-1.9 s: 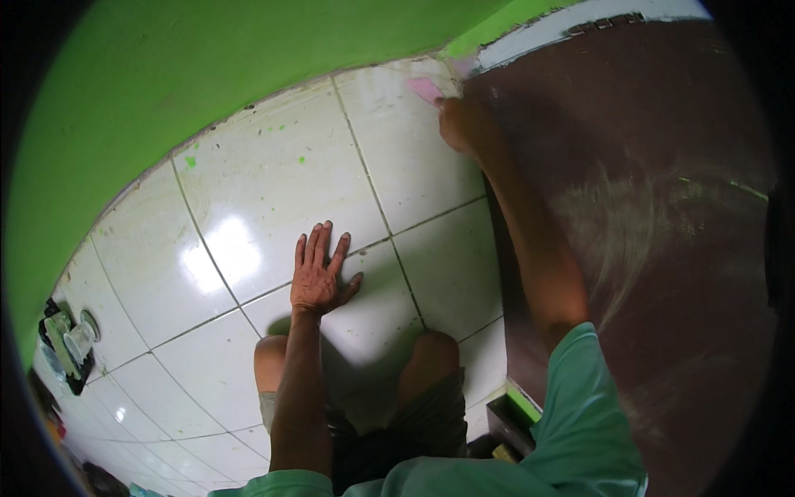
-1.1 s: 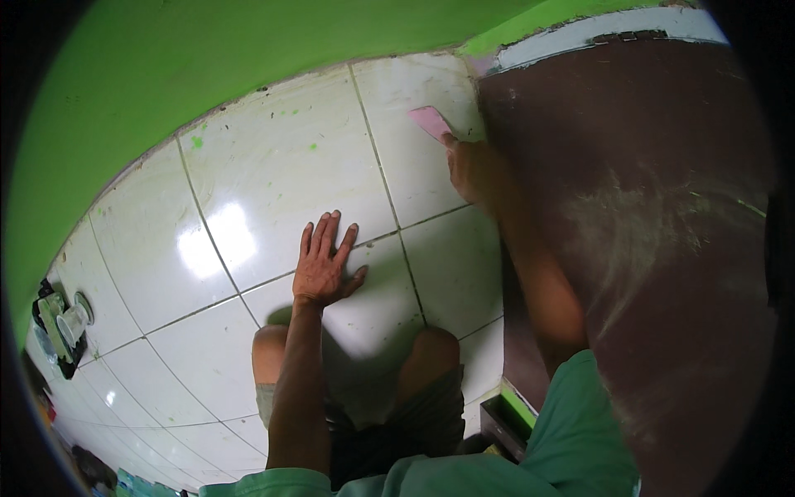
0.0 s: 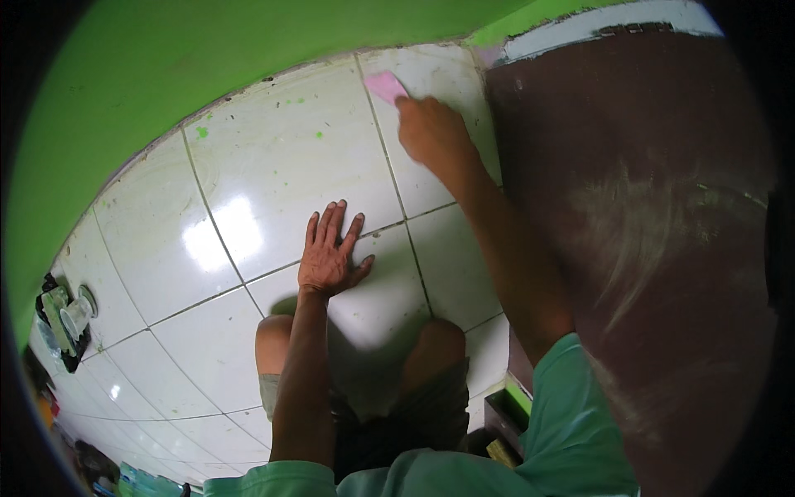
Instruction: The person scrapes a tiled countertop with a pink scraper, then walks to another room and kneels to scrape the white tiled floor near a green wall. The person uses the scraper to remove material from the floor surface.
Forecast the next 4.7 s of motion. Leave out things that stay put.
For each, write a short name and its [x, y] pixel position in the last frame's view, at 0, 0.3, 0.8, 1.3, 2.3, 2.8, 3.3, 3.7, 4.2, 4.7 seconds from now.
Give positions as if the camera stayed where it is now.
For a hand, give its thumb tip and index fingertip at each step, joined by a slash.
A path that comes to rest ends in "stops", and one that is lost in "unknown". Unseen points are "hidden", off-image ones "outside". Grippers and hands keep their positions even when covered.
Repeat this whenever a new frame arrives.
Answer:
pink scraper: [389, 88] [382, 66] [380, 97] [411, 106] [362, 130] [362, 145] [344, 162] [337, 149] [311, 103] [328, 131]
right hand: [407, 117]/[409, 122] [402, 96]/[399, 89] [401, 126]/[397, 117] [430, 131]/[431, 128] [384, 164]/[378, 145] [389, 187]/[390, 177] [367, 200]/[370, 182] [365, 190]/[366, 177] [334, 134]/[335, 124] [349, 160]/[353, 153]

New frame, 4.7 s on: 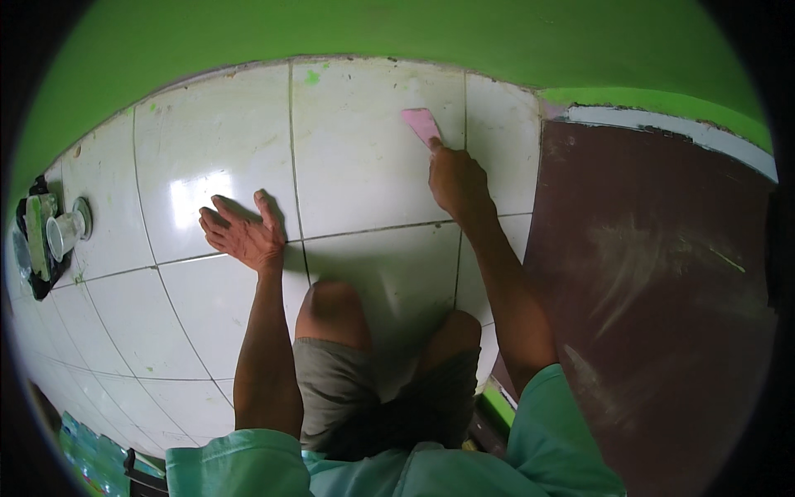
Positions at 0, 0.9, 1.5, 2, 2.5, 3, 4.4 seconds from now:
pink scraper: [424, 125] [403, 80] [421, 128] [419, 80] [434, 94] [425, 103] [434, 146]
right hand: [436, 155]/[437, 151] [417, 114]/[418, 115] [432, 162]/[434, 159] [427, 111]/[428, 104] [446, 126]/[448, 119] [437, 133]/[440, 128] [445, 178]/[446, 168]

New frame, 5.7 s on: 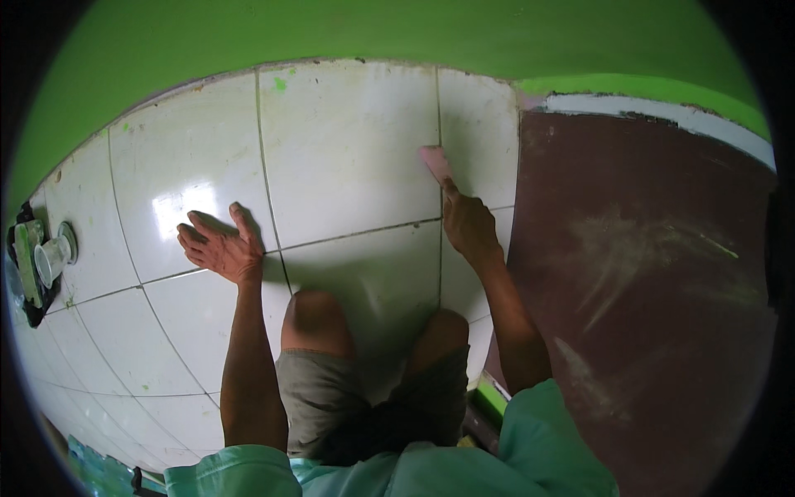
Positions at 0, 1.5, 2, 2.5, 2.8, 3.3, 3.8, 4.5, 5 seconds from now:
pink scraper: [437, 164] [432, 208] [418, 162] [406, 137] [401, 155] [384, 131] [362, 161] [356, 217] [352, 183]
right hand: [447, 194]/[449, 178] [444, 248]/[447, 229] [428, 203]/[431, 183] [420, 178]/[421, 163] [418, 196]/[415, 175] [398, 177]/[401, 167] [382, 210]/[380, 183] [376, 248]/[373, 223] [366, 226]/[368, 202]

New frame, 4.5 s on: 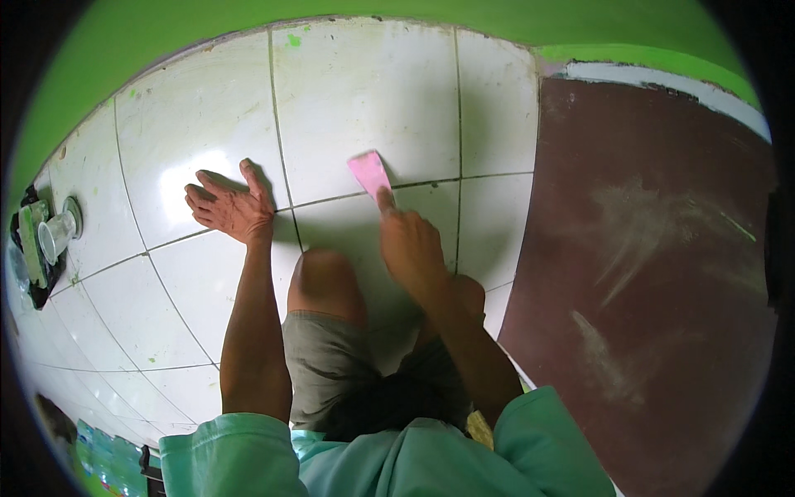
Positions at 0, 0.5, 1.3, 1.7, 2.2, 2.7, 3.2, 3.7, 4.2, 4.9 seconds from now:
pink scraper: [371, 175] [367, 140] [381, 140] [404, 183] [422, 152] [406, 95] [379, 77] [365, 94] [370, 100] [361, 45]
right hand: [392, 207]/[388, 182] [382, 183]/[384, 160] [392, 175]/[393, 159] [412, 222]/[415, 193] [426, 196]/[432, 170] [419, 141]/[419, 123] [394, 116]/[392, 95] [379, 129]/[378, 113] [385, 133]/[384, 119] [376, 82]/[378, 73]

